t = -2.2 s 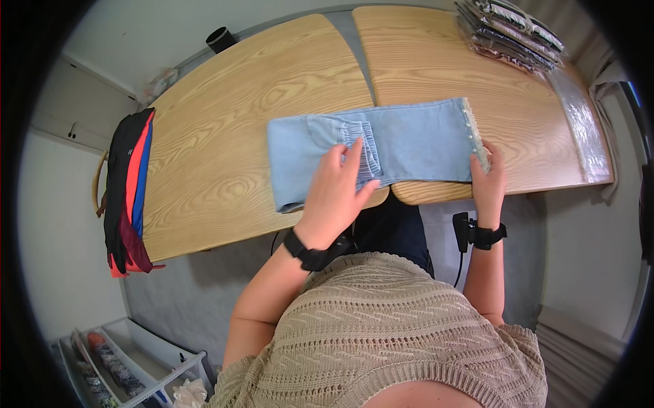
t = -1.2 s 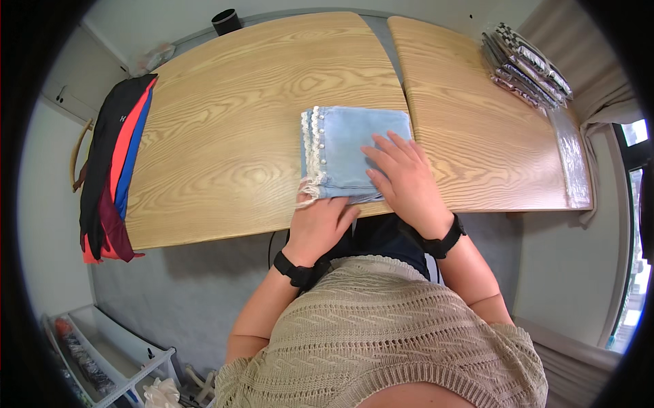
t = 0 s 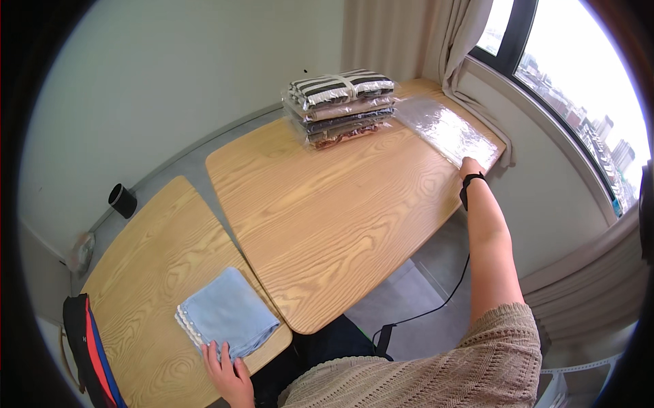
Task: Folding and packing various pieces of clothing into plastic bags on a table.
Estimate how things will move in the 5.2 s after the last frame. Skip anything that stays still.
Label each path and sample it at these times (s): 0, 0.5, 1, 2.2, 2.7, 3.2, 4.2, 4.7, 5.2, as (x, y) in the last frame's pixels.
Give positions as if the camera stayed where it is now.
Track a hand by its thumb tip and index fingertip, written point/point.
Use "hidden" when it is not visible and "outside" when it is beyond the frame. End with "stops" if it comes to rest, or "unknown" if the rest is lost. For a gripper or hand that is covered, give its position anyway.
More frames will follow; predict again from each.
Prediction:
light blue jeans with lace cuffs: (228, 314) (228, 314) (228, 314) (228, 314) (235, 309) (276, 271) (242, 347) (197, 332) (153, 324)
clear plastic bag: (448, 131) (447, 131) (438, 167) (175, 328) (176, 331) (168, 331) (163, 333) (161, 337) (157, 356)
left hand: (235, 363)/(224, 347) (234, 363)/(223, 348) (236, 361)/(223, 348) (151, 364)/(136, 345) (162, 372)/(149, 358) (223, 377)/(204, 359) (211, 375)/(193, 354) (215, 378)/(196, 354) (212, 403)/(187, 382)
right hand: (465, 166)/(463, 165) (463, 160)/(464, 161) (429, 173)/(426, 172) (264, 292)/(279, 291) (263, 285)/(264, 274) (296, 251)/(294, 241) (246, 322)/(239, 328) (208, 325)/(199, 322) (155, 316)/(152, 314)

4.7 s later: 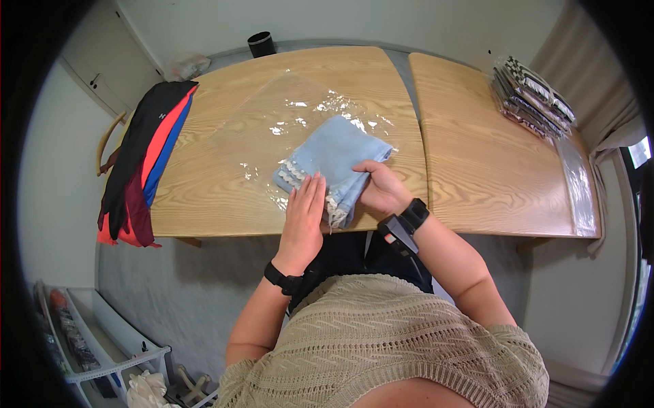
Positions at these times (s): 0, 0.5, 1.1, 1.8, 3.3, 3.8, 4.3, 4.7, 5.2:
light blue jeans with lace cuffs: (334, 163) (275, 135) (265, 130) (295, 123) (343, 180) stops
clear plastic bag: (296, 143) (285, 152) (272, 167) (307, 177) (326, 199) (325, 193) (324, 195) (318, 159) (344, 174)
left hand: (311, 215)/(322, 179) (288, 236)/(296, 196) (283, 250)/(291, 214) (286, 253)/(304, 222) (263, 250)/(268, 224) (271, 240)/(282, 203) (256, 219)/(264, 211) (250, 204)/(265, 219) (275, 198)/(277, 219)
right hand: (353, 165)/(339, 158) (288, 129)/(280, 127) (275, 127)/(268, 129) (303, 125)/(297, 122) (419, 195)/(408, 168) (390, 180)/(359, 169) (382, 177)/(368, 168) (400, 169)/(398, 182) (421, 189)/(419, 202)

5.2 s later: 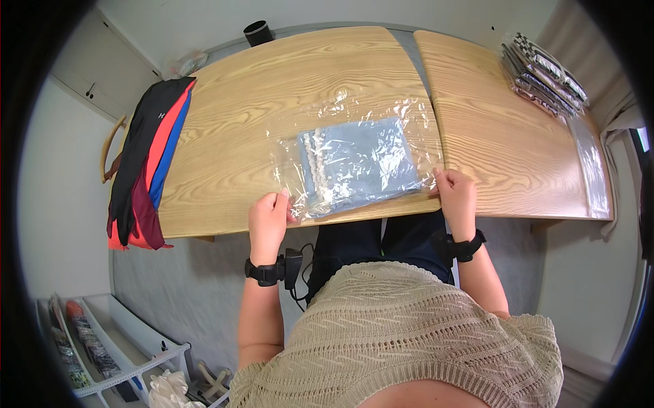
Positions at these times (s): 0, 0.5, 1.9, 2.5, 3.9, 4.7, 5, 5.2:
left hand: (284, 189)/(288, 210) (285, 191)/(287, 210) (348, 184)/(343, 145) (349, 200)/(352, 164) (306, 222)/(307, 197) (302, 211)/(307, 195) (295, 212)/(296, 201) (285, 197)/(284, 192)
right hand: (436, 171)/(435, 184) (359, 184)/(358, 158) (360, 176)/(367, 147) (361, 180)/(364, 158) (419, 200)/(421, 174) (437, 194)/(435, 176) (437, 180)/(437, 172) (444, 161)/(444, 153)

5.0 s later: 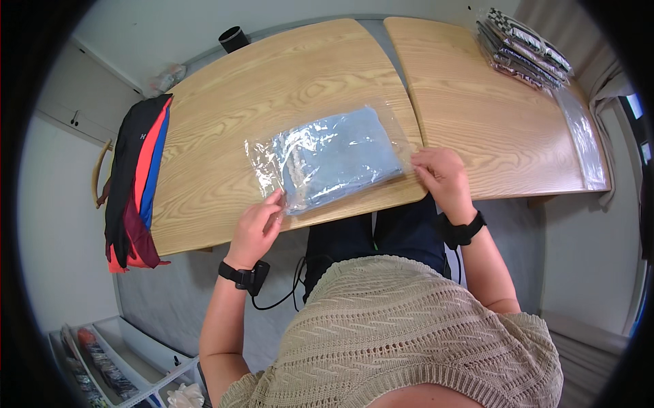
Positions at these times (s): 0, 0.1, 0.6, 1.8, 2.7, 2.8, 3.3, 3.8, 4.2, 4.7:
clear plastic bag: (331, 158) (333, 150) (340, 169) stops
left hand: (278, 217)/(277, 206) (265, 204)/(263, 199) (247, 136)/(251, 146) (264, 139)/(265, 156) (333, 193)/(333, 152) (333, 194)/(332, 153) (332, 190)/(330, 151) (329, 205)/(329, 164) (333, 203)/(329, 162) (254, 174)/(249, 165)
right hand: (418, 169)/(417, 160) (421, 149)/(420, 141) (401, 96)/(401, 105) (397, 105)/(401, 121) (344, 177)/(342, 150) (343, 177)/(342, 151) (343, 176)/(342, 145) (339, 189)/(339, 163) (341, 188)/(342, 161) (375, 207)/(363, 167)

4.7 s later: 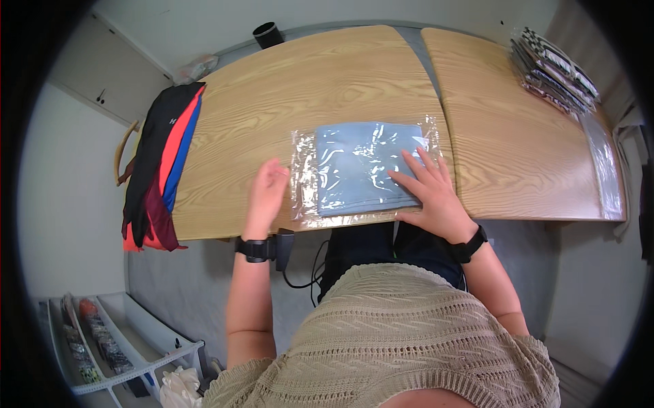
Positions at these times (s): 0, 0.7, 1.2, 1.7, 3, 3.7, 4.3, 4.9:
light blue jeans with lace cuffs: (370, 167) (377, 161) (377, 156) (436, 51) (479, 54) stops
clear plastic bag: (367, 170) (374, 165) (375, 160) (433, 57) (475, 53) stops
black leggings: (151, 153) (151, 153) (151, 153) (151, 153) (151, 153) (156, 145) (244, 113) (390, 152)
left hand: (286, 169)/(281, 160) (306, 166)/(311, 172) (299, 176)/(306, 179) (300, 186)/(309, 193) (185, 181)/(176, 174) (164, 179)/(153, 182) (359, 149)/(362, 102) (363, 114)/(357, 95)
right hand: (401, 215)/(395, 174) (379, 233)/(377, 237) (404, 171)/(395, 166) (460, 52)/(453, 49) (516, 163)/(512, 157) (515, 177)/(515, 168) (454, 167)/(443, 159) (475, 188)/(472, 174)

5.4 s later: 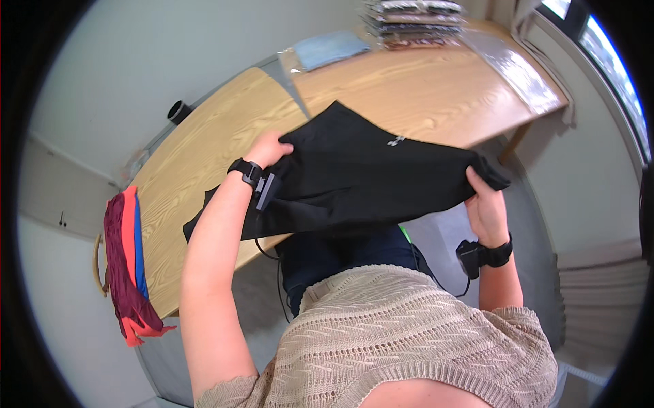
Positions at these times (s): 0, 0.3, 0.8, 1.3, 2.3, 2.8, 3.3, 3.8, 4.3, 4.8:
black leggings: (347, 178) (439, 166) (515, 254) (510, 259) (503, 232) (557, 321) (516, 282) (525, 271) (515, 274) (510, 273)
left hand: (292, 149)/(286, 140) (442, 70)/(437, 54) (556, 229)/(560, 217) (488, 190)/(488, 178) (529, 196)/(522, 187) (547, 260)/(519, 270) (531, 253)/(544, 224) (526, 256)/(538, 243) (503, 265)/(500, 241) (496, 239)/(508, 228)
right hand: (471, 168)/(467, 156) (561, 217)/(559, 204) (546, 255)/(569, 241) (561, 258)/(564, 251) (537, 215)/(533, 218) (569, 334)/(555, 337) (528, 256)/(539, 246) (543, 241)/(550, 238) (540, 253)/(548, 250) (533, 256)/(539, 250)

